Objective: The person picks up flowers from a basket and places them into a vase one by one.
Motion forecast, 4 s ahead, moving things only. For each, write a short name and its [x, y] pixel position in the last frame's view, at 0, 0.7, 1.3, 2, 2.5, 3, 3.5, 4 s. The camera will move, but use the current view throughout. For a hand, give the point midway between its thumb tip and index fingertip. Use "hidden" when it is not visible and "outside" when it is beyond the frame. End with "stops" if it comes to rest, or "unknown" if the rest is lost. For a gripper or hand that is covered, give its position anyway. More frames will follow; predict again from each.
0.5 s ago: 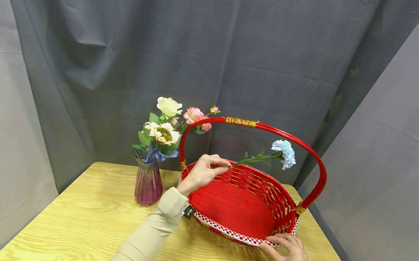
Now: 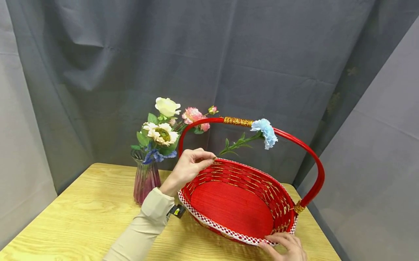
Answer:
light blue carnation: [261, 134] [219, 90] [200, 69] [183, 63] [165, 69] [158, 81] [153, 95] [149, 106]
left hand: [221, 160] [189, 134] [173, 118] [167, 114] [158, 118] [153, 126] [150, 134] [149, 133]

